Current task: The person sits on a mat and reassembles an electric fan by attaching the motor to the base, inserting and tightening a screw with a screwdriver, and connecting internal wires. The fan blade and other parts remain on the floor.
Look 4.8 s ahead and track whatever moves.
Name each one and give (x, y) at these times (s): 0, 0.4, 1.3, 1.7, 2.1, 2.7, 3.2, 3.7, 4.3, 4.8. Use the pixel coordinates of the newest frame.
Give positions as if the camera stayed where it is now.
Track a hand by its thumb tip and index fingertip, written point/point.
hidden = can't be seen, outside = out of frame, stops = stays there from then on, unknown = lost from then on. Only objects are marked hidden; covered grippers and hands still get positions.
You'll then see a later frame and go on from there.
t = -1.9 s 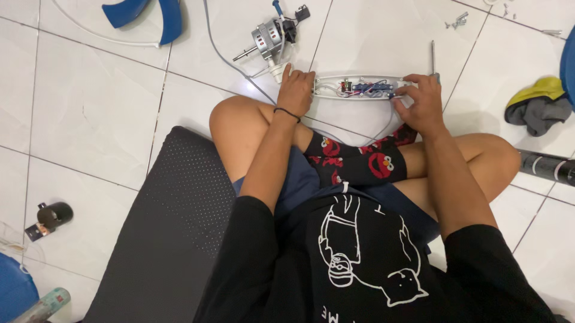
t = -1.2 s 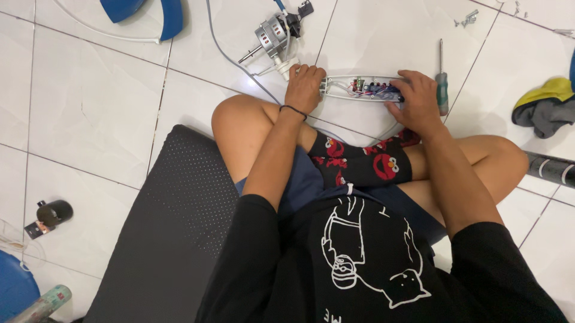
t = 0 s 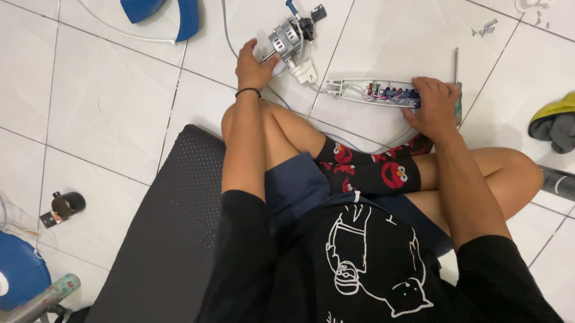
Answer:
silver fan motor with white bracket: (286, 39) (286, 39) (291, 31) (291, 23) (289, 20) (292, 20) (295, 24) (297, 21) (302, 23) (305, 23)
white fan switch housing with wires: (380, 92) (380, 94) (382, 94) (387, 87) (388, 85) (387, 91) (383, 93) (386, 89) (407, 101) (388, 92)
left hand: (277, 57)/(255, 41) (295, 74)/(281, 77) (312, 57)/(306, 64) (321, 58)/(315, 55) (326, 55)/(316, 47) (330, 56)/(316, 50) (336, 64)/(315, 53) (339, 78)/(314, 52) (321, 49)/(326, 59) (306, 40)/(307, 53)
right hand: (404, 111)/(415, 84) (405, 112)/(417, 83) (400, 117)/(415, 91) (404, 116)/(423, 92) (405, 112)/(425, 88) (400, 118)/(418, 89) (400, 121)/(416, 93) (378, 94)/(386, 77) (364, 85)/(369, 79) (383, 111)/(393, 85)

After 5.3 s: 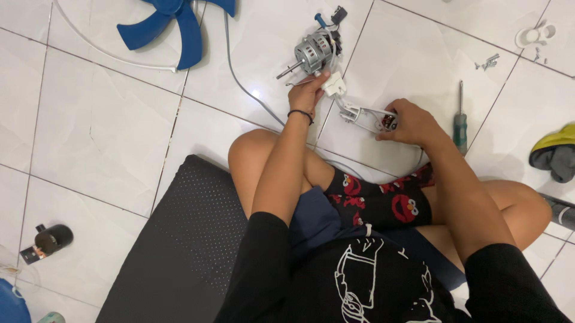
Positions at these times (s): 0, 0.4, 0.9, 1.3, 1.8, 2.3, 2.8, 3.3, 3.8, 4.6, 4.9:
silver fan motor with white bracket: (314, 52) (318, 50) (316, 49) (315, 46) (322, 39) (322, 37) (325, 31) (331, 25) (376, 55) (341, 82) (325, 83)
white fan switch housing with wires: (387, 121) (388, 113) (387, 103) (388, 100) (385, 99) (384, 97) (387, 99) (389, 105) (375, 111) (349, 135) (353, 135)
left hand: (327, 75)/(321, 76) (337, 75)/(332, 74) (340, 73)/(335, 68) (340, 71)/(331, 65) (346, 77)/(338, 63) (346, 75)/(337, 60) (349, 76)/(341, 56) (361, 87)/(346, 47) (375, 114)/(367, 81) (350, 125)/(348, 104) (339, 128)/(339, 97)
right hand: (380, 140)/(390, 115) (386, 126)/(391, 98) (386, 118)/(394, 86) (386, 114)/(397, 81) (384, 113)/(396, 81) (382, 110)/(395, 79) (381, 108)/(399, 79) (376, 103)/(410, 81) (356, 124)/(398, 96) (353, 142)/(368, 105) (352, 145)/(361, 113)

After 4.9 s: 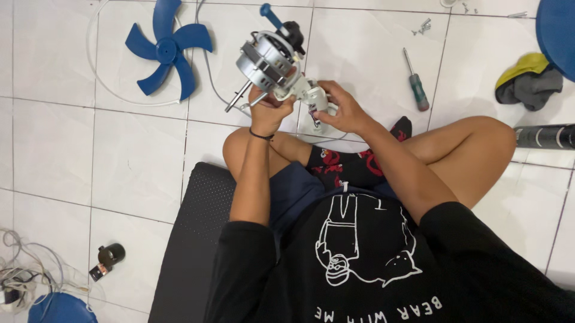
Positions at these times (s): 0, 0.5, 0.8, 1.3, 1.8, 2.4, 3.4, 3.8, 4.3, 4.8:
silver fan motor with white bracket: (266, 61) (270, 41) (270, 31) (276, 27) (259, 30) (279, 41) (252, 46) (240, 75) (270, 70) (271, 71)
white fan switch housing with wires: (315, 106) (334, 112) (334, 101) (333, 98) (335, 91) (329, 93) (327, 93) (342, 89) (354, 88) (349, 88)
left hand: (292, 98)/(281, 70) (293, 94)/(289, 63) (295, 87)/(284, 54) (313, 69)/(294, 47) (306, 69)/(289, 46) (315, 79)/(298, 55) (291, 81)/(276, 61) (262, 95)/(260, 86) (284, 83)/(282, 81) (288, 84)/(286, 81)
right hand: (316, 114)/(317, 85) (330, 123)/(321, 92) (327, 121)/(330, 88) (317, 108)/(337, 85) (319, 101)/(346, 70) (316, 103)/(332, 74) (313, 110)/(330, 80) (307, 115)/(307, 91) (326, 104)/(316, 90) (319, 100)/(313, 89)

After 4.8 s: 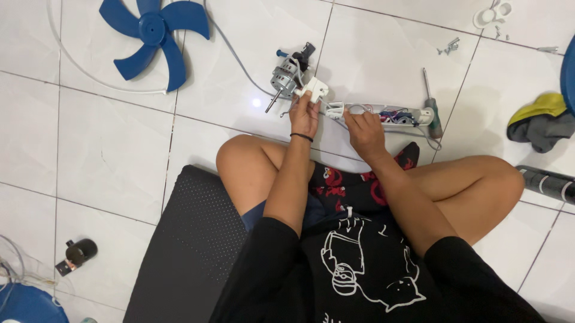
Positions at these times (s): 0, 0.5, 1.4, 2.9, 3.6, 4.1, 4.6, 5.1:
silver fan motor with white bracket: (288, 75) (289, 80) (291, 84) (290, 84) (291, 84) (296, 84) (296, 87) (293, 88)
white fan switch housing with wires: (382, 115) (383, 118) (404, 125) (372, 119) (393, 121) (390, 121) stops
left hand: (308, 94)/(304, 89) (313, 95)/(314, 93) (341, 119)/(333, 109) (341, 105)/(333, 105) (311, 90)/(321, 100) (315, 94)/(323, 96) (318, 95)/(324, 96) (318, 94)/(320, 93)
right hand: (348, 122)/(344, 111) (344, 126)/(342, 107) (364, 110)/(363, 103) (361, 111)/(364, 89) (349, 117)/(351, 88) (345, 118)/(347, 88) stops

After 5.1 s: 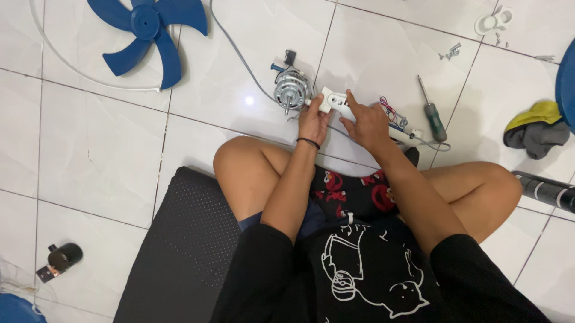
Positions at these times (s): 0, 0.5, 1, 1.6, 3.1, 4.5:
silver fan motor with white bracket: (292, 89) (301, 48) (342, 59) (332, 61) (313, 52) (291, 51)
white fan switch housing with wires: (390, 130) (354, 98) (357, 106) (361, 115) (351, 113) (353, 97)
left hand: (319, 97)/(321, 95) (346, 83)/(340, 76) (367, 104)/(350, 93) (364, 101)/(354, 90) (345, 102)/(338, 88) (335, 99)/(322, 86)
right hand: (342, 123)/(348, 91) (336, 104)/(371, 73) (337, 109)/(359, 78) (358, 106)/(369, 73) (339, 116)/(349, 82) (342, 107)/(351, 80)

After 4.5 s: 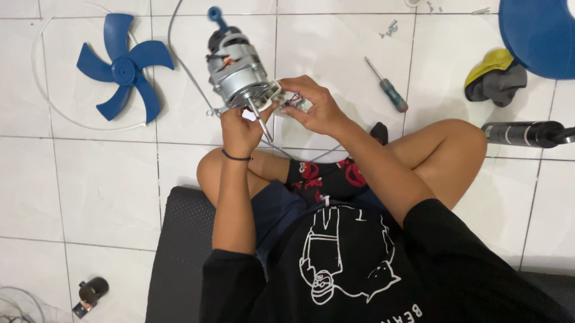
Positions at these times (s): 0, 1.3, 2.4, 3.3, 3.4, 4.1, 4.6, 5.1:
silver fan motor with white bracket: (237, 72) (204, 91) (218, 91) (211, 75) (211, 72) (222, 78) (210, 85) (204, 88)
white fan switch housing with wires: (291, 100) (288, 89) (300, 92) (304, 86) (305, 85) (291, 103) (282, 110) (272, 109)
short metal screw: hidden (394, 27) (364, 56) (399, 49) stops
long metal bolt: (481, 12) (481, 12) (481, 12) (471, 19) (470, 20) (295, 109) (265, 114) (264, 109)
left hand: (274, 106)/(262, 97) (255, 96)/(243, 99) (267, 97)/(261, 106) (263, 92)/(247, 83) (262, 89)/(249, 84) (268, 100)/(258, 94) (258, 101)/(250, 99) (248, 100)/(241, 96)
right hand: (285, 112)/(282, 85) (397, 31)/(394, 26) (370, 64)/(367, 57) (478, 32)/(470, 17) (474, 33)/(470, 23) (310, 117)/(310, 111) (277, 113)/(276, 110) (272, 110)/(272, 107)

